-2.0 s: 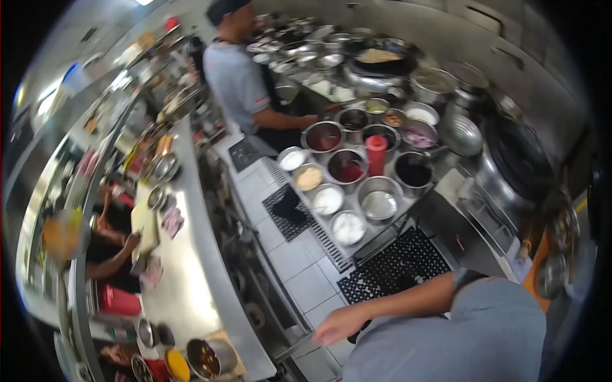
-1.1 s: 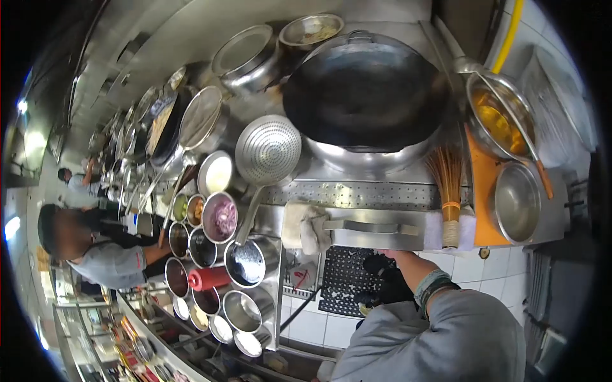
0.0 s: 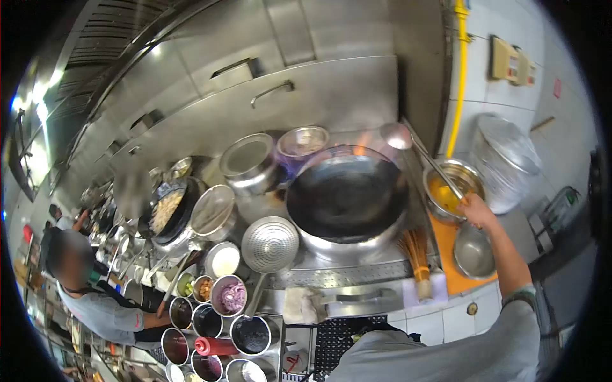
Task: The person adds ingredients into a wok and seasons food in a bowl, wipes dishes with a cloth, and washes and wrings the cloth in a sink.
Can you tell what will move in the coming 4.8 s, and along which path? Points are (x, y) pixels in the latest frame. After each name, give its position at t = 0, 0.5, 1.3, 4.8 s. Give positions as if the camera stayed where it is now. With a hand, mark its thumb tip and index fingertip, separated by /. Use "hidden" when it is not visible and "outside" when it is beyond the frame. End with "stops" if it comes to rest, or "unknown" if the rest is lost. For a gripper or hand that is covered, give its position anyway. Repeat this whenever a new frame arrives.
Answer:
long steel ladle with wooden handle: (430, 162) (267, 151) (295, 159) hidden
left hand: (301, 372)/(295, 366) outside/(294, 381) outside unknown
right hand: (460, 208)/(462, 207) (280, 167)/(279, 169) (317, 154)/(319, 155) unknown

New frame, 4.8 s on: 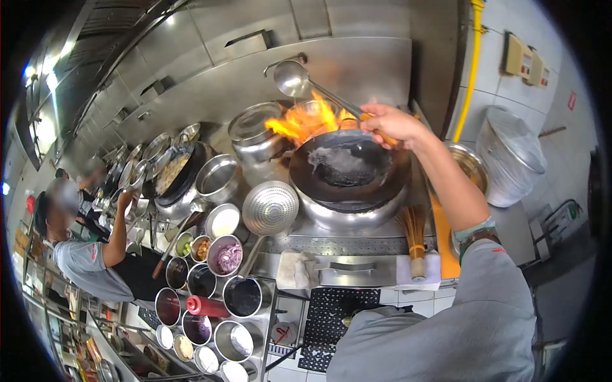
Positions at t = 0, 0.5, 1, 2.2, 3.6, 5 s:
long steel ladle with wooden handle: hidden hidden hidden (447, 155) hidden (467, 171)
small steel bowl: hidden hidden hidden hidden outside (281, 195)

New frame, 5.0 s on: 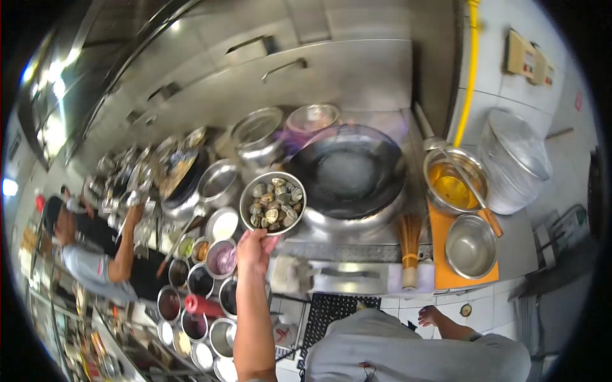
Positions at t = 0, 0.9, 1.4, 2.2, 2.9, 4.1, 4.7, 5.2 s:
small steel bowl: (273, 202) (312, 142) (265, 165) outside outside stops
left hand: (263, 233)/(262, 228) (305, 152)/(302, 150) (269, 182)/(273, 182) outside outside unknown
right hand: (419, 314)/(418, 316) (406, 359)/(404, 359) (413, 342)/(411, 343) (374, 318)/(377, 319) (323, 340)/(325, 341) (331, 338)/(332, 333) outside unknown

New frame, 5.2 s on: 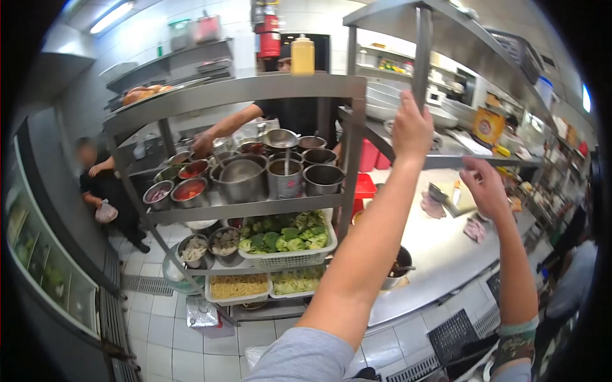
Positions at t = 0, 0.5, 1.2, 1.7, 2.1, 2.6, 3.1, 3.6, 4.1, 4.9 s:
left hand: (425, 108)/(406, 93) (424, 109)/(408, 97) (415, 107)/(405, 112) (428, 110)/(418, 113) (430, 111)/(420, 113) (416, 110)/(410, 110) (416, 110)/(407, 109) (392, 92)/(383, 94) (443, 268)/(449, 248) (382, 324)/(391, 310)
right hand: (464, 173)/(468, 161) (421, 138)/(424, 132) (452, 152)/(449, 152) (454, 150)/(451, 153) (424, 292)/(425, 288) outside outside outside outside (354, 335)/(357, 334)

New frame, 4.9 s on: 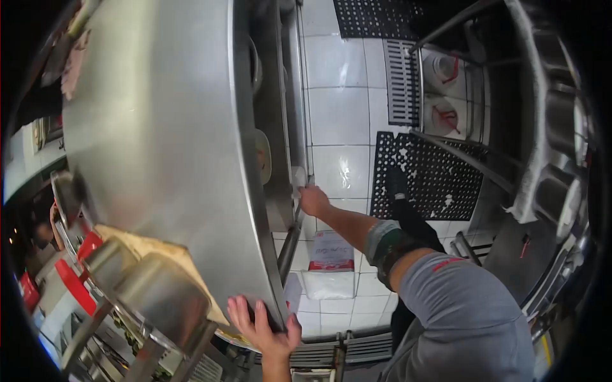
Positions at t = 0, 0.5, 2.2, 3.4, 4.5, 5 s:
white plastic jug: (299, 181) (336, 181) hidden hidden hidden hidden
right hand: (302, 200)/(302, 190) (346, 196)/(348, 189) unknown

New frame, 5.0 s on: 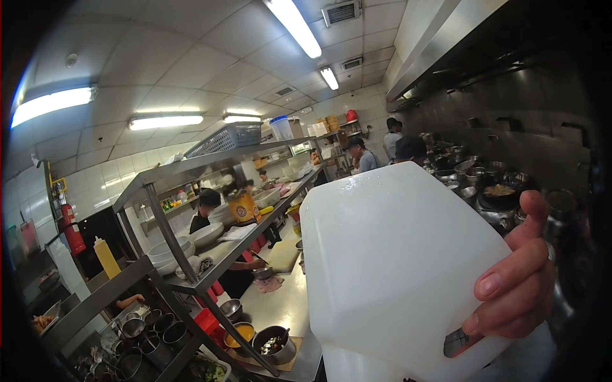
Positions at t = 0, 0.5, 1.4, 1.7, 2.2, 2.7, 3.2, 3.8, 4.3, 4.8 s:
white plastic jug: hidden (392, 301) (351, 379) (348, 369) (369, 362) (388, 354) (386, 361) (381, 378) outside outside
red jug cap: hidden hidden outside (323, 378) (339, 373) (353, 367) (365, 362) (366, 380) hidden hidden

